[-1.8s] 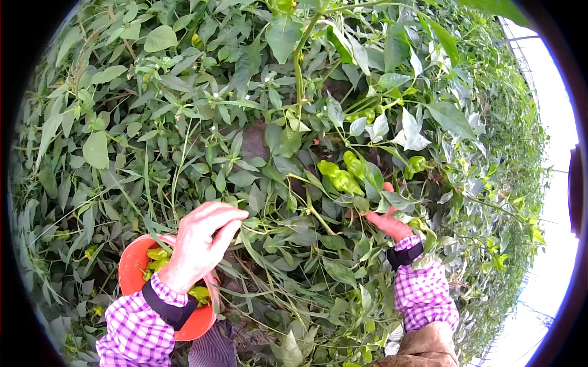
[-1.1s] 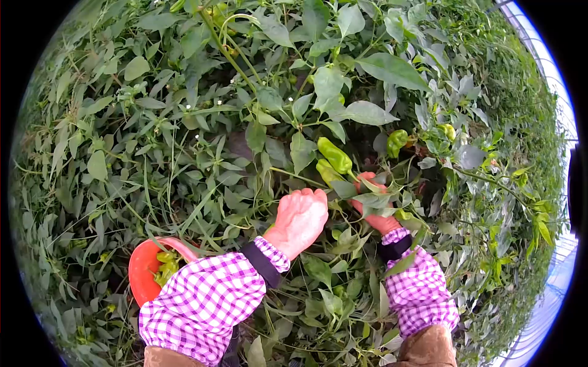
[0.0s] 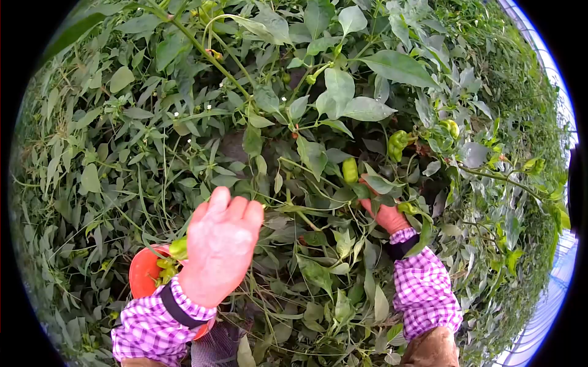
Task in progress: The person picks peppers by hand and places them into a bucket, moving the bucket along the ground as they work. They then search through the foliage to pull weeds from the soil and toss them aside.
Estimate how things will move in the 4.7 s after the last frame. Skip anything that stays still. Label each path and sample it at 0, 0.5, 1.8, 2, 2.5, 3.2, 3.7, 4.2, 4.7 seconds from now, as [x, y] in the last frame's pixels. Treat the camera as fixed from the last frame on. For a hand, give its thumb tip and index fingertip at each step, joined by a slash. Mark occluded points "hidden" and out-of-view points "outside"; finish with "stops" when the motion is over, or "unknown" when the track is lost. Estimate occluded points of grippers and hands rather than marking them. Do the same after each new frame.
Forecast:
light green pepper: [350, 171] [350, 171] [291, 228] [186, 277] hidden hidden hidden hidden hidden
green pepper with a brown tip: hidden hidden hidden hidden hidden hidden [126, 319] [137, 357] [226, 286]
left hand: [247, 223]/[248, 216] [212, 242]/[212, 230] [333, 220]/[332, 216] [236, 289]/[230, 269] [163, 353]/[159, 342] [115, 319]/[118, 317] [111, 324]/[113, 317] [112, 348]/[116, 346] [114, 306]/[111, 297]
right hand: [362, 195]/[362, 181] [366, 205]/[360, 180] [375, 179]/[373, 168] [372, 183]/[368, 157] [258, 273]/[242, 258] [158, 353]/[149, 344] [195, 358]/[189, 349] [193, 366]/[188, 358] outside/[211, 366]

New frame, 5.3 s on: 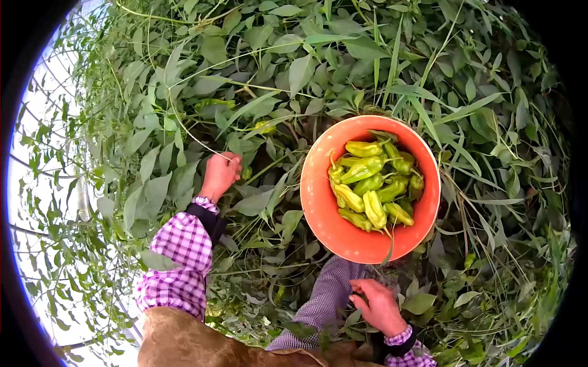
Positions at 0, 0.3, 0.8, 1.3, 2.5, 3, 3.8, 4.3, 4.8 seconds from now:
dark green pepper: hidden hidden [251, 155] [242, 182] hidden hidden hidden hidden hidden
left hand: [238, 157]/[239, 161] [241, 157]/[246, 156] [226, 152]/[229, 150] [224, 154]/[229, 153] [250, 284]/[256, 265] [269, 297]/[274, 280] [272, 296]/[275, 280] unknown
right hand: [353, 296]/[355, 282] [352, 295]/[353, 282] [355, 286]/[356, 275] [353, 284]/[355, 272] [360, 281]/[359, 271] [361, 282]/[361, 274] [364, 304]/[367, 287] unknown

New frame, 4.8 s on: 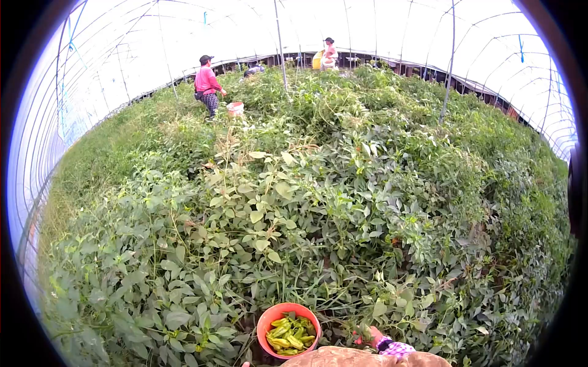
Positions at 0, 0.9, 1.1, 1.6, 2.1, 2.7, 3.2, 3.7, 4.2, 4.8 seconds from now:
orange plastic bucket: [288, 331] [288, 331] [288, 331] [288, 331] [288, 331] [288, 331] [288, 331] [289, 330] [251, 337] [215, 339]
left hand: [251, 365]/outside [246, 354]/[247, 354] [248, 353]/[245, 354] [251, 355]/[246, 353] [254, 356]/[249, 353] [257, 359]/[260, 361] [269, 349]/[269, 353] [278, 347]/[277, 346] [229, 364]/[227, 362] outside/[196, 366]
right hand: [361, 323]/[355, 328] [363, 321]/[364, 323] [358, 323]/[360, 325] [358, 324]/[361, 325] [357, 326]/[360, 326] [370, 324]/[366, 327] [378, 325]/[376, 330] [373, 330]/[373, 336] [367, 333]/[366, 337] [378, 323]/[374, 328]

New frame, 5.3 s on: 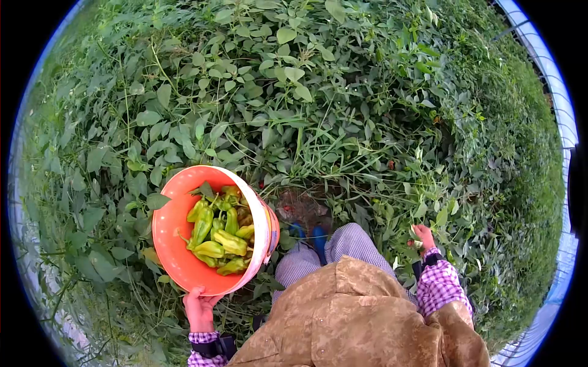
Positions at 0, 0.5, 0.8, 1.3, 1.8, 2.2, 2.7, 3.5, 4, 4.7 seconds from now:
orange plastic bucket: [214, 230] [276, 194] [316, 170] [342, 106] [343, 92] stops
left hand: [200, 284]/[204, 276] [247, 245]/[246, 242] [281, 206]/[277, 199] [271, 190]/[263, 165] [216, 247]/[208, 235] [218, 245]/[207, 232] [245, 211]/[236, 200] [183, 215]/[175, 199] [189, 226]/[184, 210] [198, 215]/[196, 203]
right hand: [412, 222]/[410, 227] [327, 198]/[320, 198] [361, 194]/[350, 184] [380, 126]/[375, 129] [347, 112]/[345, 113] [343, 105]/[341, 113] [343, 103]/[342, 115] [370, 121]/[367, 120] [309, 140]/[306, 135] [200, 180]/[195, 180]

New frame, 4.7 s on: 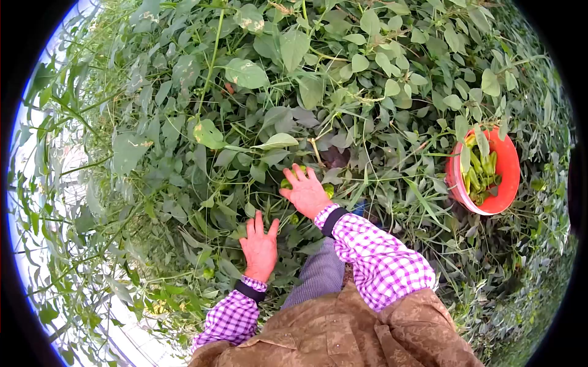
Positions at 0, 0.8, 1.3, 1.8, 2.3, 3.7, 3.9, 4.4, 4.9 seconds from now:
green pepper: [291, 181] [313, 193] [323, 205] [409, 189] [489, 170] hidden hidden hidden hidden
tall broad-leaved weed: [213, 57] [213, 57] [213, 57] [213, 57] [213, 57] [213, 57] [213, 57] [213, 57] [133, 102]
left hand: [270, 235]/[274, 218] [289, 239]/[283, 219] [305, 195]/[305, 202] [302, 199]/[303, 206] [290, 199]/[291, 205] [191, 168]/[192, 157] [160, 183]/[157, 176] [174, 183]/[175, 167] [179, 165]/[172, 159]
right hand: [293, 193]/[286, 187] [301, 207]/[303, 199] [306, 212]/[310, 205] [340, 181]/[340, 174] [498, 167]/[501, 159] [261, 178]/[251, 170] [262, 177]/[253, 170] [261, 177]/[251, 171] [267, 177]/[257, 169]

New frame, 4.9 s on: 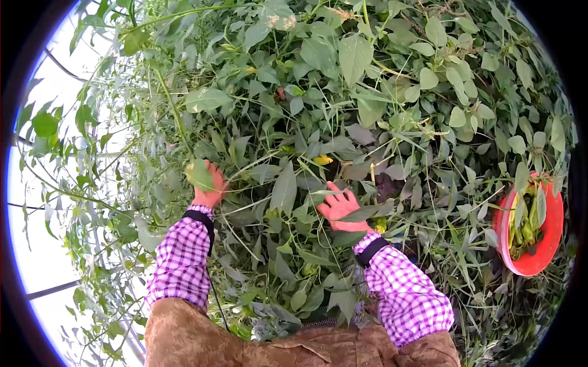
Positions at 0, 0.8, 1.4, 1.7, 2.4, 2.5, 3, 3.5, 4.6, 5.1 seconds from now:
tall broad-leaved weed: [171, 101] [110, 114] [86, 141] [77, 154] hidden hidden hidden hidden hidden hidden
left hand: [225, 177]/[217, 169] [203, 172]/[198, 179] [235, 209]/[230, 201] [190, 218]/[191, 218] [208, 248]/[200, 252] [209, 247]/[206, 255] [177, 170]/[187, 182] [218, 235]/[205, 212] [269, 318]/[268, 307] [277, 324]/[275, 323]
right hand: [331, 214]/[320, 202] [327, 215]/[310, 202] [328, 222]/[316, 208] [326, 218]/[314, 208] [327, 222]/[309, 204] [329, 222]/[310, 204] [327, 221]/[313, 201] [328, 222]/[321, 215] [341, 191]/[320, 188] [337, 201]/[328, 186]

